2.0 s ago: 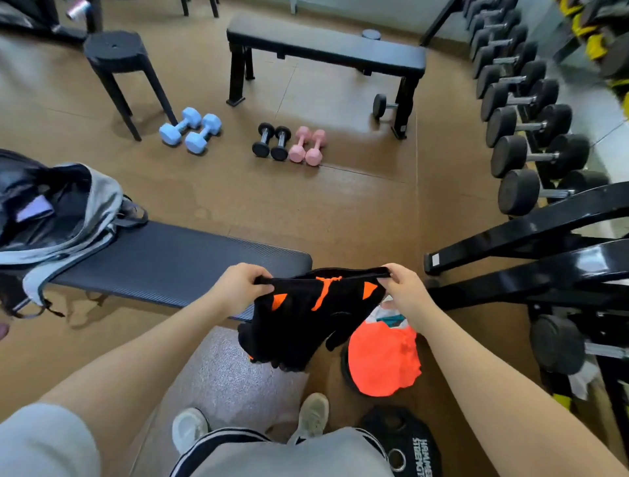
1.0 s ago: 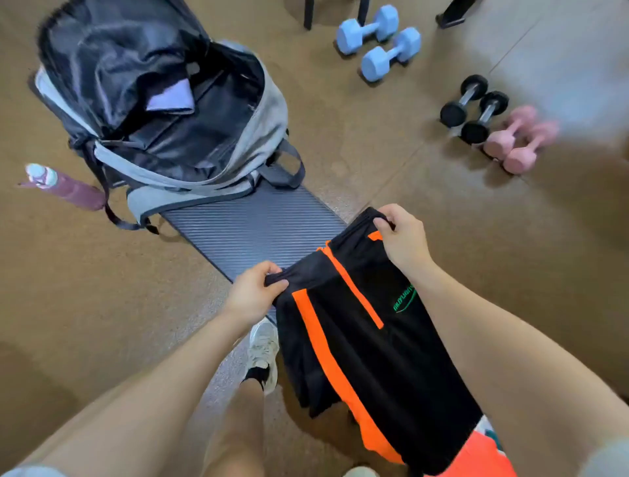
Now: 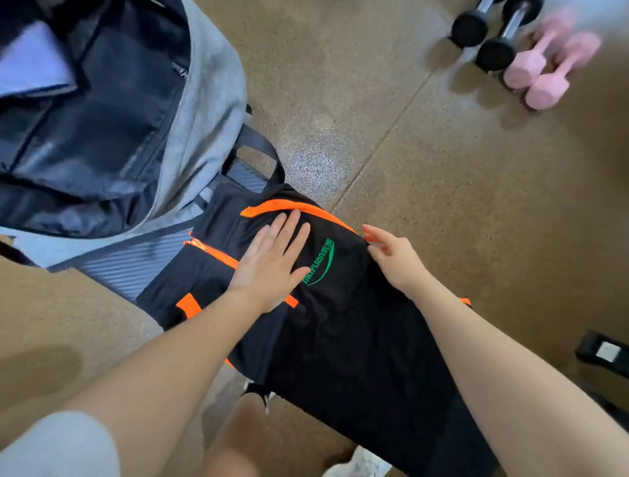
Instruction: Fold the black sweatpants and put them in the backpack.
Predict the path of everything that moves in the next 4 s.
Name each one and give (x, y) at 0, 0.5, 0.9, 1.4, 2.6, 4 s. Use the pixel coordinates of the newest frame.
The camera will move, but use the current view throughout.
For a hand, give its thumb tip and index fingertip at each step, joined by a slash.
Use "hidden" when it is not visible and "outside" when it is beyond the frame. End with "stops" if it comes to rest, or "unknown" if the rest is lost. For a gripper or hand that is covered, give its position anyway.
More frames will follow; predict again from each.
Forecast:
black garment with orange trim: (339, 339) (328, 321) (340, 314) (369, 323) (350, 360) (286, 407)
left hand: (305, 267)/(295, 228) (305, 228)/(296, 181) (377, 354)/(382, 310) (410, 370)/(415, 329) (226, 336)/(225, 289) (182, 386)/(182, 378)
right hand: (370, 248)/(361, 229) (379, 224)/(378, 200) (482, 357)/(481, 339) (520, 345)/(515, 347) (260, 343)/(284, 303) (168, 425)/(203, 394)

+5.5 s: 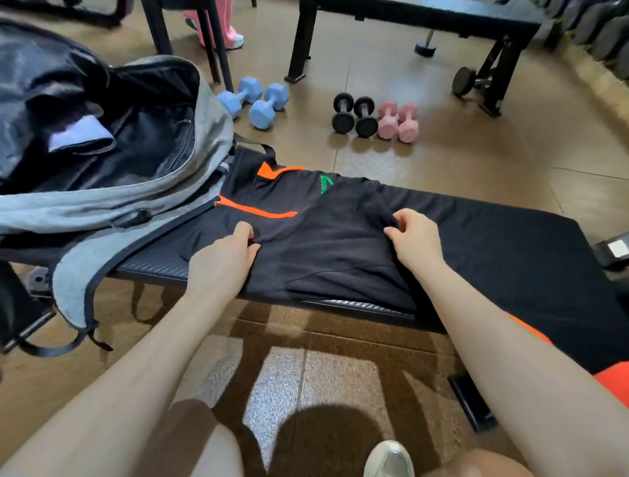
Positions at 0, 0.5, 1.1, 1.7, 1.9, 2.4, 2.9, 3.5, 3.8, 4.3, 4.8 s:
black garment with orange trim: (393, 251) (387, 251) (386, 250) (423, 257) (426, 258) (444, 265) (440, 266) (441, 268) (436, 265) (408, 256) (408, 256)
left hand: (255, 240)/(244, 235) (392, 280)/(382, 245) (404, 302)/(379, 235) (516, 306)/(516, 285) (512, 304)/(504, 284) (569, 305)/(551, 290) (552, 290)/(542, 288) (554, 270)/(543, 272) (553, 278)/(539, 266) (523, 309)/(468, 252) (396, 227)/(381, 202)
right hand: (386, 230)/(389, 225) (421, 304)/(438, 291) (548, 300)/(526, 296) (551, 323)/(548, 293) (607, 322)/(602, 315) outside outside outside outside (594, 328)/(554, 280) (464, 239)/(448, 220)

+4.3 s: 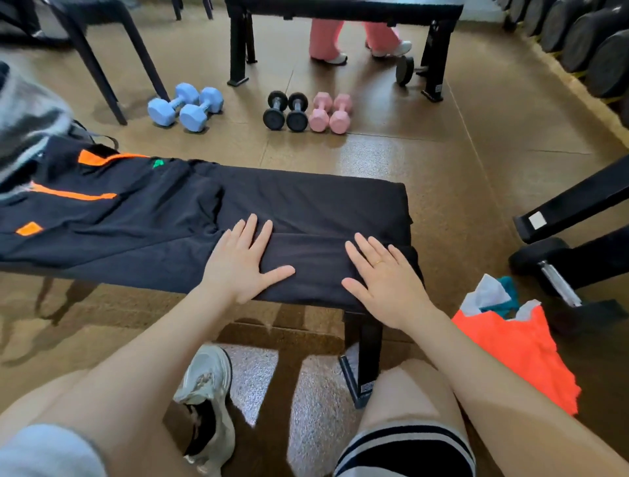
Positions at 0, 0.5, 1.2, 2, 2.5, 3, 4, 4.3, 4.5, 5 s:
black garment with orange trim: (211, 226) (211, 226) (191, 228) (194, 228) (177, 214) (196, 227) (206, 205) (208, 228) (200, 223) (208, 228)
left hand: (290, 266)/(269, 219) (196, 200)/(190, 178) (152, 143)/(154, 142) (173, 153)/(174, 155) (152, 140)/(149, 128) (130, 153)/(127, 151) (139, 127)/(135, 117) (111, 187)/(100, 179) (116, 179)/(110, 144) (159, 163)/(148, 145)
right hand: (347, 279)/(347, 239) (239, 204)/(243, 190) (189, 146)/(190, 152) (198, 154)/(194, 152) (181, 151)/(183, 151) (164, 187)/(172, 173) (231, 140)/(224, 139) (176, 220)/(178, 209) (205, 191)/(210, 178) (247, 170)/(258, 164)

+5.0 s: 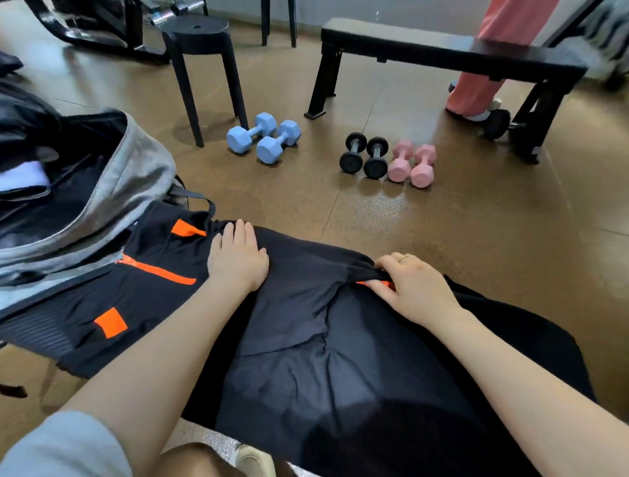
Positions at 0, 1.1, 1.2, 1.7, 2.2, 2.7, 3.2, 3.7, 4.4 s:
black garment with orange trim: (305, 339) (333, 341) (332, 342) (321, 351) (322, 350) (343, 362) (342, 366) (321, 347) (325, 353)
left hand: (258, 244)/(248, 218) (378, 251)/(370, 253) (374, 262)/(366, 263) (427, 326)/(426, 301) (462, 314)/(451, 305) (457, 334)/(427, 330) (463, 350)/(424, 349) (377, 261)/(359, 259) (309, 292)/(316, 270)
right hand: (367, 278)/(376, 266) (437, 264)/(454, 265) (457, 277)/(472, 267) (535, 343)/(534, 353) (547, 301)/(544, 300) outside outside/(617, 413) (547, 319)/(543, 316) (523, 348)/(499, 326)

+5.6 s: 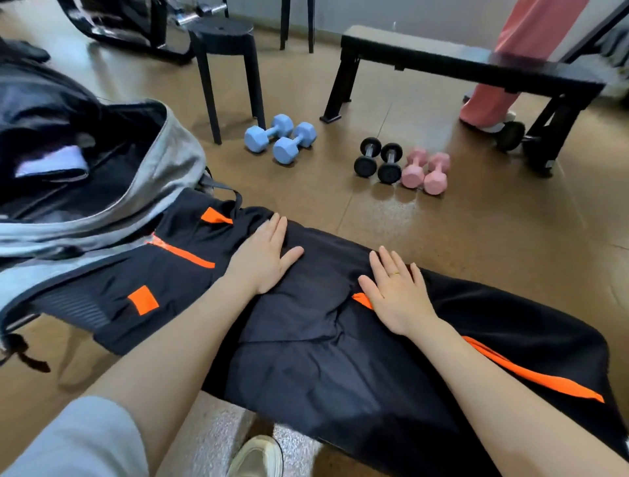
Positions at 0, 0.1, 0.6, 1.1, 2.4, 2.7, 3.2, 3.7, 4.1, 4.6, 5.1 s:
black garment with orange trim: (329, 329) (329, 329) (330, 342) (315, 325) (354, 352) (402, 376) (507, 450) (524, 427) (431, 372) (448, 393) (403, 369)
left hand: (298, 245)/(281, 214) (270, 245)/(260, 213) (223, 224)/(222, 234) (234, 207)/(215, 212) (444, 372)/(421, 320) outside outside outside (620, 458)/(618, 457) (628, 452)/(619, 462) (489, 361)/(531, 380)
right hand: (361, 276)/(370, 248) (346, 287)/(334, 255) (310, 293)/(310, 286) (295, 263)/(291, 263) (601, 411)/(571, 378) outside outside outside (605, 363)/(589, 359) outside (530, 268)/(528, 260)

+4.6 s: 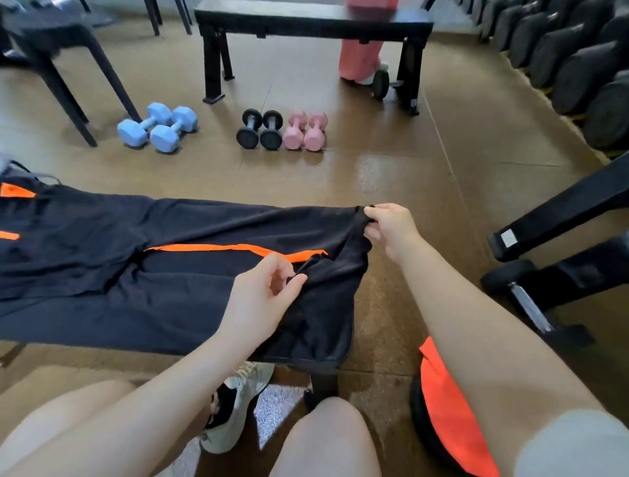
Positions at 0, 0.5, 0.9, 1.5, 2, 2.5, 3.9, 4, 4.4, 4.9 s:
black garment with orange trim: (162, 270) (117, 261) (44, 254) (54, 261) (37, 269) (57, 263) (79, 271) (101, 279) (76, 281) (78, 274)
left hand: (302, 276)/(287, 283) (191, 241)/(193, 240) outside outside outside (7, 263)/(13, 231) (144, 345)/(146, 334) (156, 356)/(161, 346) (61, 312)/(42, 314) outside
right hand: (364, 211)/(367, 207) (258, 175)/(250, 168) (89, 150)/(60, 148) (51, 187)/(52, 188) (23, 187)/(28, 171) (33, 233)/(34, 211) (240, 213)/(249, 205) (253, 212)/(261, 205) (190, 179)/(201, 175) (76, 185)/(107, 175)

